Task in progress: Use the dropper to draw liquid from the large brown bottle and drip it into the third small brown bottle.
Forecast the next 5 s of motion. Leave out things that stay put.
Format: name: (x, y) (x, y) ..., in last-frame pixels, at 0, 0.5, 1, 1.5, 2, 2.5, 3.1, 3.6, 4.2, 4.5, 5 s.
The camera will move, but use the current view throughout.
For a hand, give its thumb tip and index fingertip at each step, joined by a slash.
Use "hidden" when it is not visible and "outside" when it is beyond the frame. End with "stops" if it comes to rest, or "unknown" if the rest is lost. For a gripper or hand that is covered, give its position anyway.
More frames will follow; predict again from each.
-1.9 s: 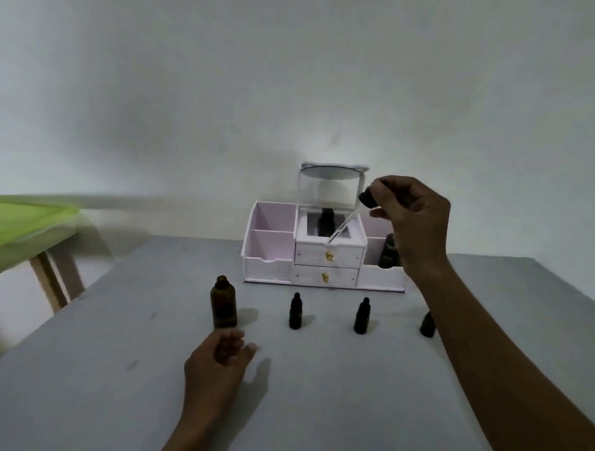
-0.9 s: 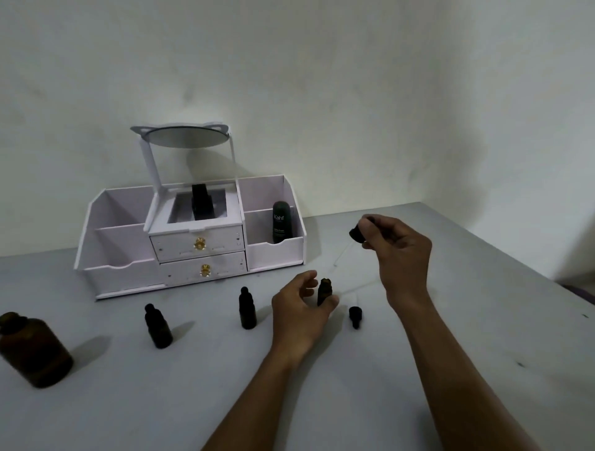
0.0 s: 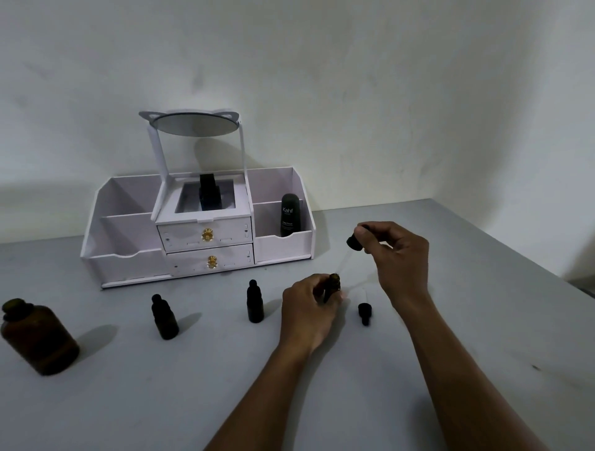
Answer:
large black-capped glass dropper: (355, 243) (353, 243) (354, 243) (360, 230) (207, 212) outside outside (1, 308) (6, 307) (3, 308) outside
left hand: (342, 289)/(333, 272) (342, 289)/(333, 271) (343, 290)/(334, 274) (343, 298)/(323, 269) (244, 370)/(234, 341) (12, 380)/outside (50, 337)/(25, 315) (55, 336)/(31, 316) (55, 337)/(31, 316) (55, 337)/(30, 316) (48, 348)/outside
right hand: (360, 231)/(358, 231) (357, 230)/(356, 232) (361, 231)/(358, 235) (365, 217)/(366, 214) (216, 193)/(213, 185) outside outside outside outside outside outside

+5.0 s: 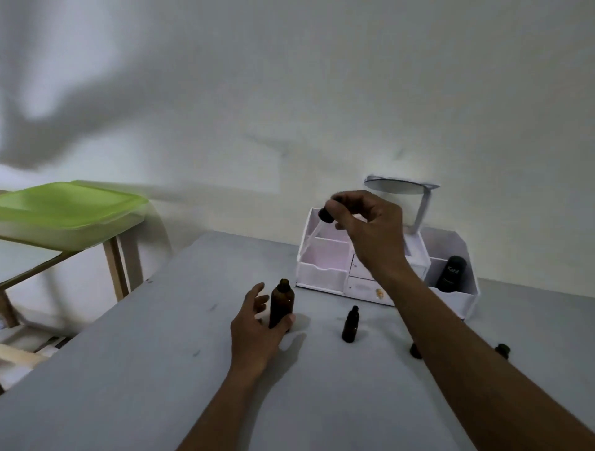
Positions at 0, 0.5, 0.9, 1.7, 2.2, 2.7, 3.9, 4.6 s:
large black-capped glass dropper: (326, 215) (536, 229) outside (565, 321) (553, 323) (551, 324) (530, 284) (319, 242)
left hand: (293, 317)/(266, 284) (393, 384)/(392, 374) (516, 387)/(498, 355) (509, 364)/(506, 348) (508, 363)/(505, 345) (509, 363)/(500, 342) (488, 395)/(470, 364) (280, 333)/(268, 312)
right hand: (330, 202)/(331, 201) (548, 214)/(549, 213) outside (575, 311)/(574, 311) (562, 312)/(561, 315) (559, 313)/(559, 315) (537, 269)/(541, 266) (325, 230)/(325, 228)

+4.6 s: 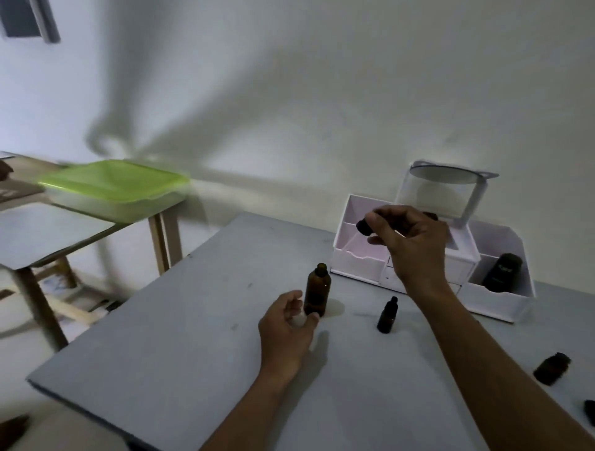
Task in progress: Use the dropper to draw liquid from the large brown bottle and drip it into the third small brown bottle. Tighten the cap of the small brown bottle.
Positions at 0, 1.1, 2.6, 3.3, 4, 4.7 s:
large black-capped glass dropper: (364, 227) (322, 268) stops
small black dropper cap: (590, 411) hidden (593, 413) outside (564, 352) (562, 352)
left hand: (316, 316)/(304, 294) (322, 300)/(309, 279) (588, 441)/(540, 373) (578, 386)/(537, 348) (570, 375)/(548, 361) (566, 372)/(547, 359)
right hand: (371, 215)/(372, 213) (320, 259)/(321, 253) outside/(587, 407) outside (569, 347)/(571, 340) (570, 354)/(557, 336)

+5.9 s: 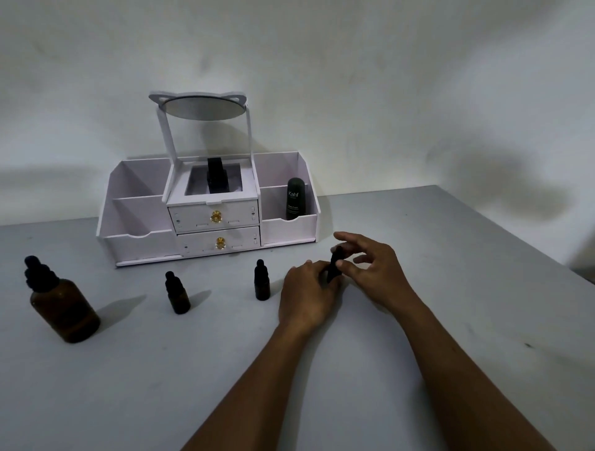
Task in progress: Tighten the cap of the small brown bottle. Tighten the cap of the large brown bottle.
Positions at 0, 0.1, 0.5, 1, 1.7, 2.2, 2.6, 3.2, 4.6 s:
left hand: (342, 270)/(336, 267) (343, 268)/(335, 268) (340, 268)/(334, 271) (342, 269)/(335, 265) (346, 282)/(330, 263) (234, 345)/(231, 329) (22, 318)/outside (53, 309)/(33, 285) (53, 310)/(32, 288)
right hand: (336, 263)/(335, 233) (331, 263)/(336, 233) (328, 264)/(335, 236) (334, 261)/(331, 246) (335, 263)/(342, 236) (296, 251)/(300, 234) (103, 290)/(83, 267) (37, 284)/(19, 265) (40, 287)/(28, 271)

